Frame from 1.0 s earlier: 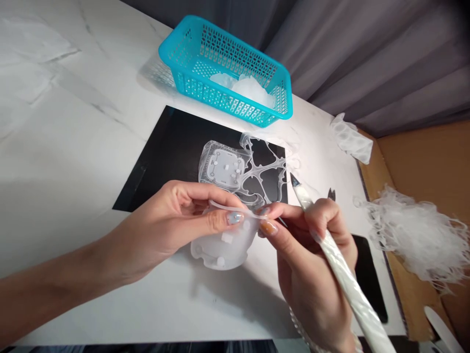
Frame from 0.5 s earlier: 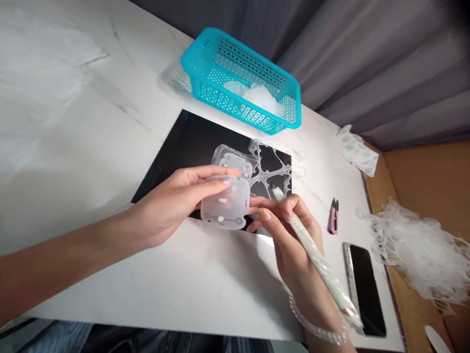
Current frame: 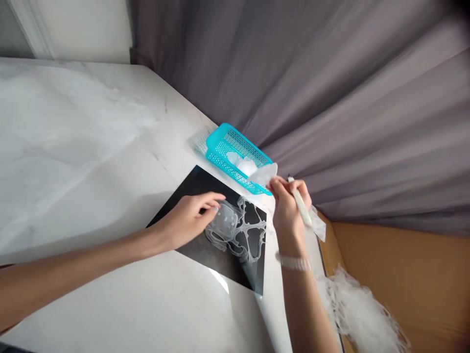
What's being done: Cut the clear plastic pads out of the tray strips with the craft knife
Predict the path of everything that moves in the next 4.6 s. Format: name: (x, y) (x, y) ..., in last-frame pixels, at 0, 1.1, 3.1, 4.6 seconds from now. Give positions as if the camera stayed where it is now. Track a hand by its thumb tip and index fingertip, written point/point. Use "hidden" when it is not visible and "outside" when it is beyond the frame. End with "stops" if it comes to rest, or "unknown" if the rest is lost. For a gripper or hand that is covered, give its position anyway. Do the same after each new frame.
white craft knife: (300, 203) (245, 249) (375, 328) (291, 269)
clear plastic pad: (225, 220) (225, 220) (322, 263) (219, 227)
cut-out plastic strip skeleton: (244, 228) (244, 228) (231, 222) (230, 219)
left hand: (218, 207)/(226, 200) (193, 244)/(209, 229) (194, 239)/(212, 228) (211, 195)/(237, 217)
right hand: (273, 180)/(287, 190) (222, 227)/(220, 226) (336, 262)/(339, 267) (311, 242)/(268, 232)

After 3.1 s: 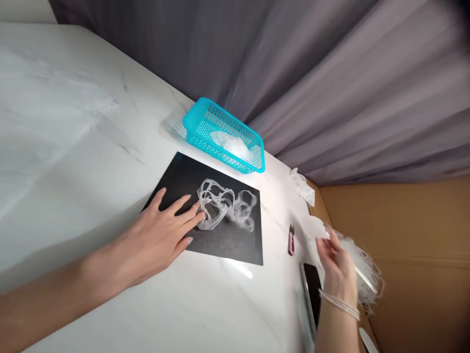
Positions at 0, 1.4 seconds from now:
white craft knife: (360, 273) (288, 245)
clear plastic pad: (314, 227) (210, 216)
left hand: (188, 231)/(206, 215) (195, 184)/(228, 202)
right hand: (326, 224)/(329, 228) (306, 216)/(261, 212)

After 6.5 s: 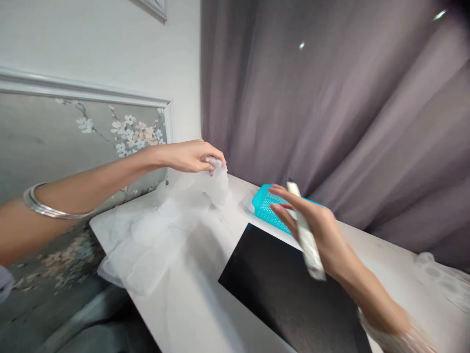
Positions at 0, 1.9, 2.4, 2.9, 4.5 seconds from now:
white craft knife: (305, 230) hidden outside hidden (367, 319)
clear plastic tray strip: (217, 183) (197, 170) (296, 234) hidden (321, 305)
left hand: (210, 166)/(224, 172) (155, 121)/(153, 124) unknown

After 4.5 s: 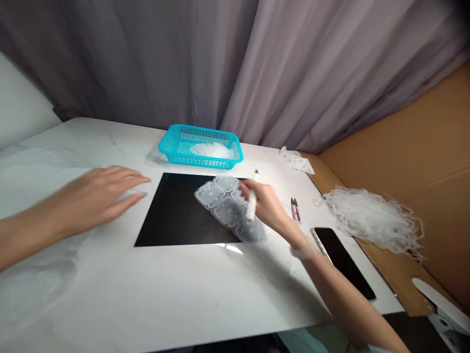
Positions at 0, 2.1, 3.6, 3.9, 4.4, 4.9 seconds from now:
white craft knife: (253, 199) (267, 191) (253, 184) (250, 193) (249, 203) (232, 215)
clear plastic tray strip: (230, 207) (190, 222) (194, 218) stops
clear plastic pad: hidden (228, 197) (232, 183) stops
clear plastic pad: hidden (239, 223) (245, 203) stops
left hand: (144, 194)/(150, 181) (173, 223)/(178, 218) (217, 197)/(225, 192) stops
right hand: (239, 187)/(238, 196) (253, 180)/(251, 190) (234, 178)/(231, 181) (229, 186)/(226, 187) (229, 190)/(223, 191) (226, 196)/(219, 186)

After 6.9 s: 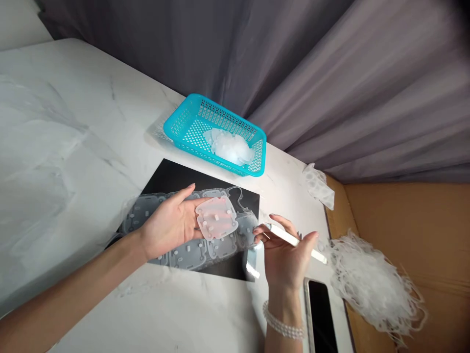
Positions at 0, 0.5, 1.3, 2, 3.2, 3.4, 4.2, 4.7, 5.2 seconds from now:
white craft knife: (295, 242) (300, 249) (288, 249) (295, 269) (265, 277) (259, 276) (239, 282) outside (277, 250)
clear plastic pad: (247, 228) (247, 228) (247, 228) (247, 228) (247, 228) (247, 228) (247, 228) (372, 278) (226, 223)
left hand: (199, 186)/(225, 201) (200, 188)/(226, 200) (201, 188)/(226, 200) (201, 191)/(226, 202) (223, 252)/(237, 238) (222, 252)/(237, 240) (216, 248)/(235, 240) (219, 250)/(238, 240) (214, 218)/(223, 217)
right hand: (321, 228)/(272, 219) (281, 216)/(273, 223) (275, 213)/(255, 216) (293, 232)/(264, 207) (243, 242)/(238, 233) (241, 242)/(235, 232) (240, 244)/(230, 227) (379, 283)/(386, 280) (266, 223)/(257, 214)

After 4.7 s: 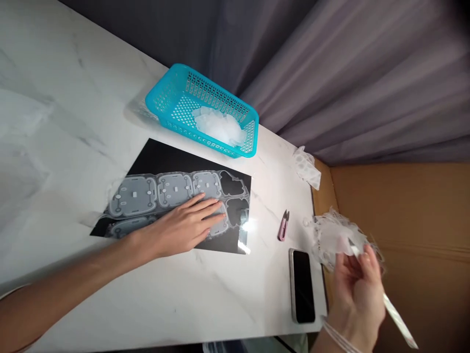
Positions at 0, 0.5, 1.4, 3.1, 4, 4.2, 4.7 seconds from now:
white craft knife: (386, 299) (265, 223) (267, 228) (274, 228) (220, 264) (215, 283) (191, 282)
clear plastic pad: (345, 243) (217, 201) (206, 208) (211, 88) hidden hidden hidden
left hand: (211, 227)/(229, 218) (204, 196)/(214, 196) (191, 184)/(219, 194) (223, 69)/(220, 62) (177, 242)/(198, 227) (177, 242)/(199, 226) (175, 242)/(198, 223)
right hand: (351, 247)/(357, 244) (256, 199)/(247, 192) (275, 207)/(245, 198) (287, 209)/(256, 210) (201, 225)/(194, 224) (201, 238)/(192, 235) (195, 237)/(188, 218)

